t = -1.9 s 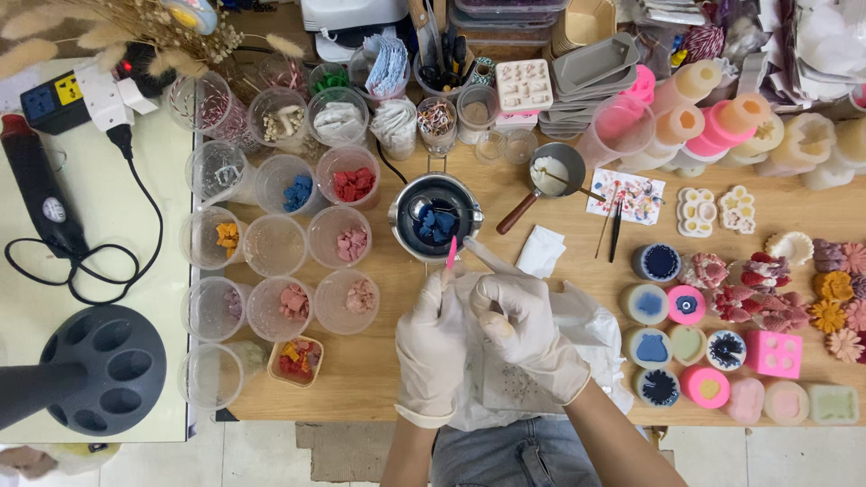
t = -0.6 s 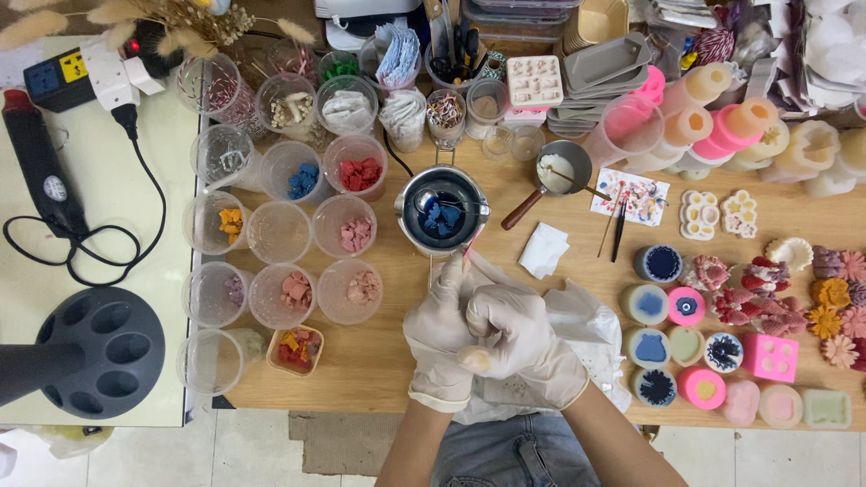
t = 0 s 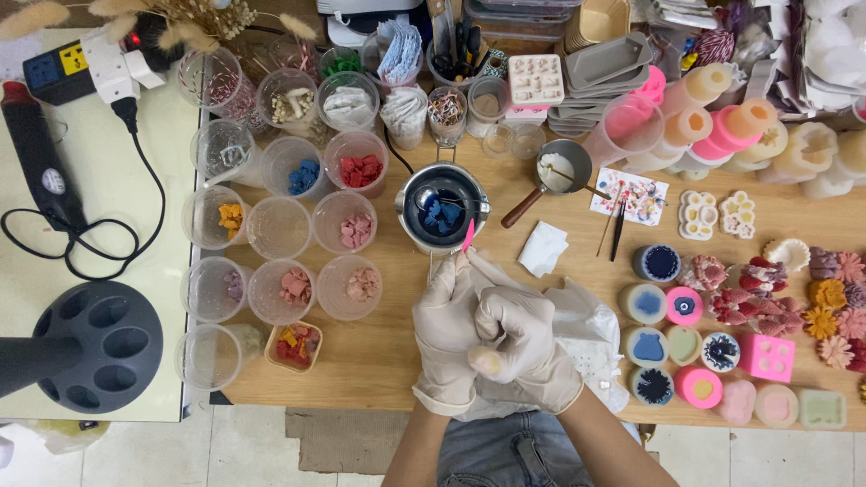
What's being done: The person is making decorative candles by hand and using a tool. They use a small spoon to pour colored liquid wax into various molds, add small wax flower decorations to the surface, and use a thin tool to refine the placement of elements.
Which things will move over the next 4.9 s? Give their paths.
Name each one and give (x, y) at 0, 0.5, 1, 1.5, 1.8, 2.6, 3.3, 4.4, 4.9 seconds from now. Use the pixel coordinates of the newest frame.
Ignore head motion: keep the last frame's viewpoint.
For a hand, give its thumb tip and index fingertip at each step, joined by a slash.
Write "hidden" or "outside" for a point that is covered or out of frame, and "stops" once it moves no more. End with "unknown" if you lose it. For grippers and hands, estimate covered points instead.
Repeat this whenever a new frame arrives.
small pink spatula tool: (467, 241) (451, 249) (457, 254) (449, 241) (480, 234) (466, 219) (509, 226) (785, 364) (678, 423)
left hand: (488, 283)/(471, 256) (447, 274)/(464, 275) (449, 275)/(470, 275) (452, 271)/(434, 250) (476, 264)/(446, 241) (427, 262)/(447, 268) (421, 267)/(440, 274) (417, 326)/(383, 304) (601, 415)/(595, 366)
right hand: (467, 351)/(506, 337) (628, 279)/(547, 317) (570, 343)/(526, 341) (476, 264)/(469, 261) (478, 250)/(476, 250) (490, 232)/(467, 216) (522, 238)/(499, 222) (797, 384)/(799, 371) (683, 435)/(686, 434)

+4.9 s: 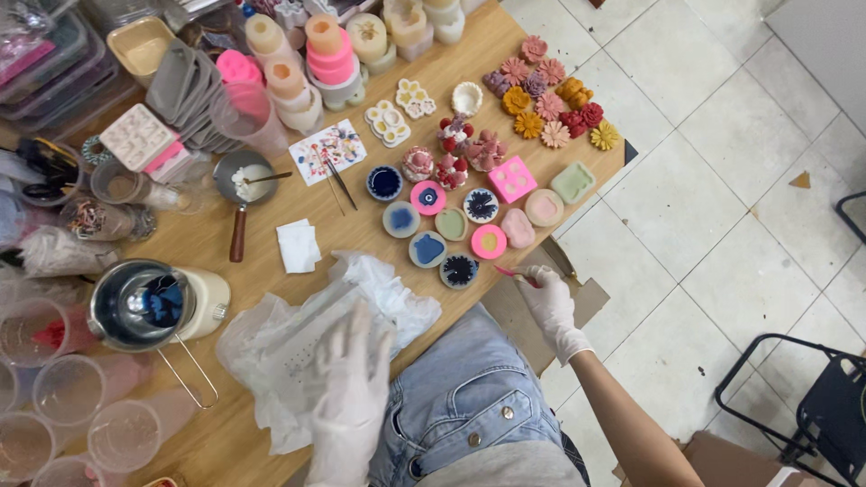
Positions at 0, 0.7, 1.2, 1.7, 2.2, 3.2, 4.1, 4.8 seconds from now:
small pink spatula tool: (511, 273) (504, 265) (495, 259) stops
left hand: (386, 343)/(359, 310) (468, 291)/(472, 241) (462, 292)/(466, 241) (457, 289)/(465, 246) (452, 281)/(461, 249) (448, 285)/(457, 250) (447, 297)/(455, 253) (446, 297)/(455, 255)
right hand: (518, 279)/(524, 275) (514, 274)/(512, 266) (502, 266)/(506, 261) (500, 264)/(502, 257) (498, 265)/(500, 258) (500, 267)/(500, 257) stops

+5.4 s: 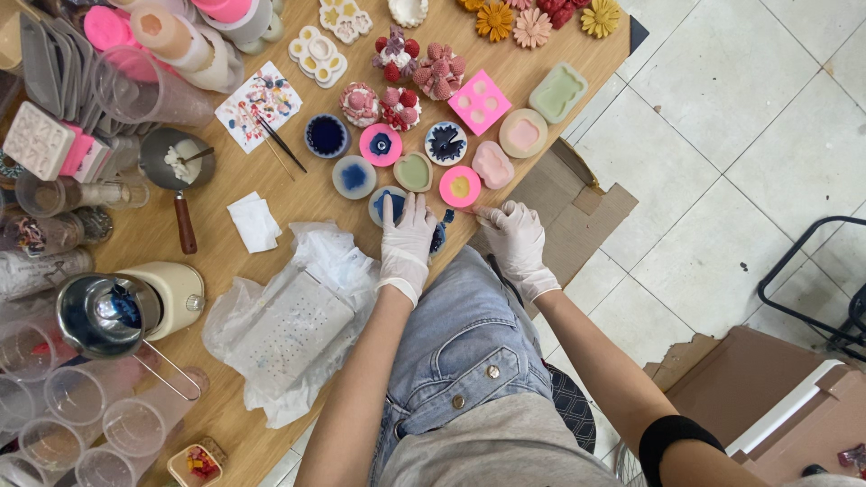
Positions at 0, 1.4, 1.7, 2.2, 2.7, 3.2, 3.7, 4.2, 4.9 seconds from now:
small pink spatula tool: (470, 210) (458, 212) (443, 219) (448, 219) (446, 221) (452, 221) (454, 225) (454, 228) (459, 234)
left hand: (424, 258)/(428, 208) (431, 272)/(410, 244) (421, 292)/(422, 284) (420, 297)/(421, 290) stops
right hand: (480, 221)/(478, 213) (463, 226)/(456, 216) (452, 222)/(445, 214) (457, 223)/(449, 214) (461, 224)/(453, 215) (466, 228)/(456, 216) (465, 230)/(462, 220) (466, 233)/(463, 224) (467, 238)/(469, 233)

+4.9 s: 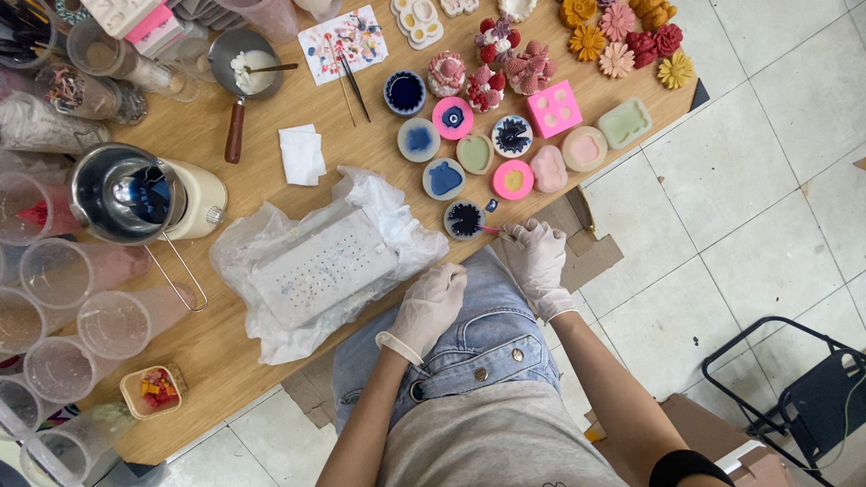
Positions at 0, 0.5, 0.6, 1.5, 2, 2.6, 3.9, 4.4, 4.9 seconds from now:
small pink spatula tool: (495, 231) (493, 235) (493, 234) (219, 163) (152, 192) (214, 161) (497, 208) (496, 215) (495, 220)
left hand: (460, 276)/(460, 275) (461, 277)/(462, 276) (461, 277)/(461, 276) (251, 307)/(248, 290) (238, 328)/(239, 309) (280, 318)/(284, 296) (459, 280)/(451, 263) (486, 257)/(476, 241) (473, 264)/(464, 249)
right hand: (503, 237)/(505, 233) (501, 239)/(506, 237) (500, 238)/(503, 238) (231, 166)/(233, 162) (163, 191)/(175, 184) (245, 166)/(229, 158) (504, 215)/(498, 206) (503, 222)/(497, 211) (502, 229)/(498, 222)

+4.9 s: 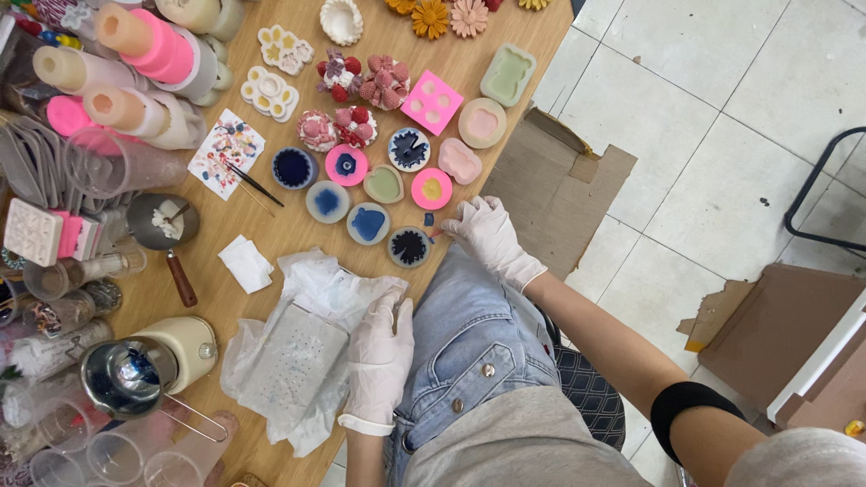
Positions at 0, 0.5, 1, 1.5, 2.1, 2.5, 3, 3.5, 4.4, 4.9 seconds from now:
small pink spatula tool: (440, 231) (440, 222) (443, 211) (441, 209) (439, 215) (440, 224) (442, 232) (197, 294) (158, 366) (148, 372)
small blue wax piece: (429, 219) (429, 219) (429, 219) (429, 219) (428, 217) (431, 218) (424, 231) (168, 311) hidden hidden
left hand: (406, 304)/(398, 290) (413, 302)/(406, 289) (416, 302)/(412, 292) (411, 306)/(408, 294) (406, 311)/(405, 300) (410, 314)/(407, 302) (410, 326)/(408, 313) (283, 399)/(276, 380) (215, 395)/(166, 406) (213, 405)/(168, 412)
right hand: (450, 236)/(443, 231) (451, 226)/(451, 220) (453, 219)/(450, 212) (450, 211)/(456, 214) (446, 218)/(451, 217) (447, 229)/(452, 225) (449, 237)/(456, 241) (214, 293)/(217, 296) (178, 349)/(147, 361) (176, 357)/(135, 372)

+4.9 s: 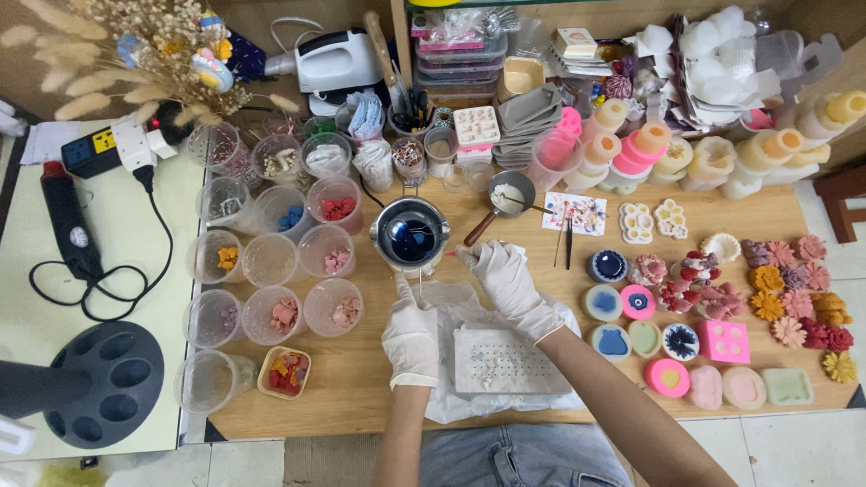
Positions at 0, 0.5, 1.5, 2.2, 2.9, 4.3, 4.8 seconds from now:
small pink spatula tool: (457, 253) (683, 377) (642, 394) (628, 391) (633, 390) (632, 384) (637, 384)
left hand: (425, 305)/(395, 272) (430, 309)/(397, 282) (480, 344)/(449, 308) (483, 345)/(449, 311) (499, 350)/(464, 316) (504, 352)/(471, 321) (503, 353)/(470, 321)
right hand: (477, 266)/(459, 245) (687, 382)/(692, 383) (649, 399)/(651, 401) (633, 406)/(636, 408) (640, 402)/(641, 408) (638, 395)/(638, 401) (644, 396)/(642, 399)

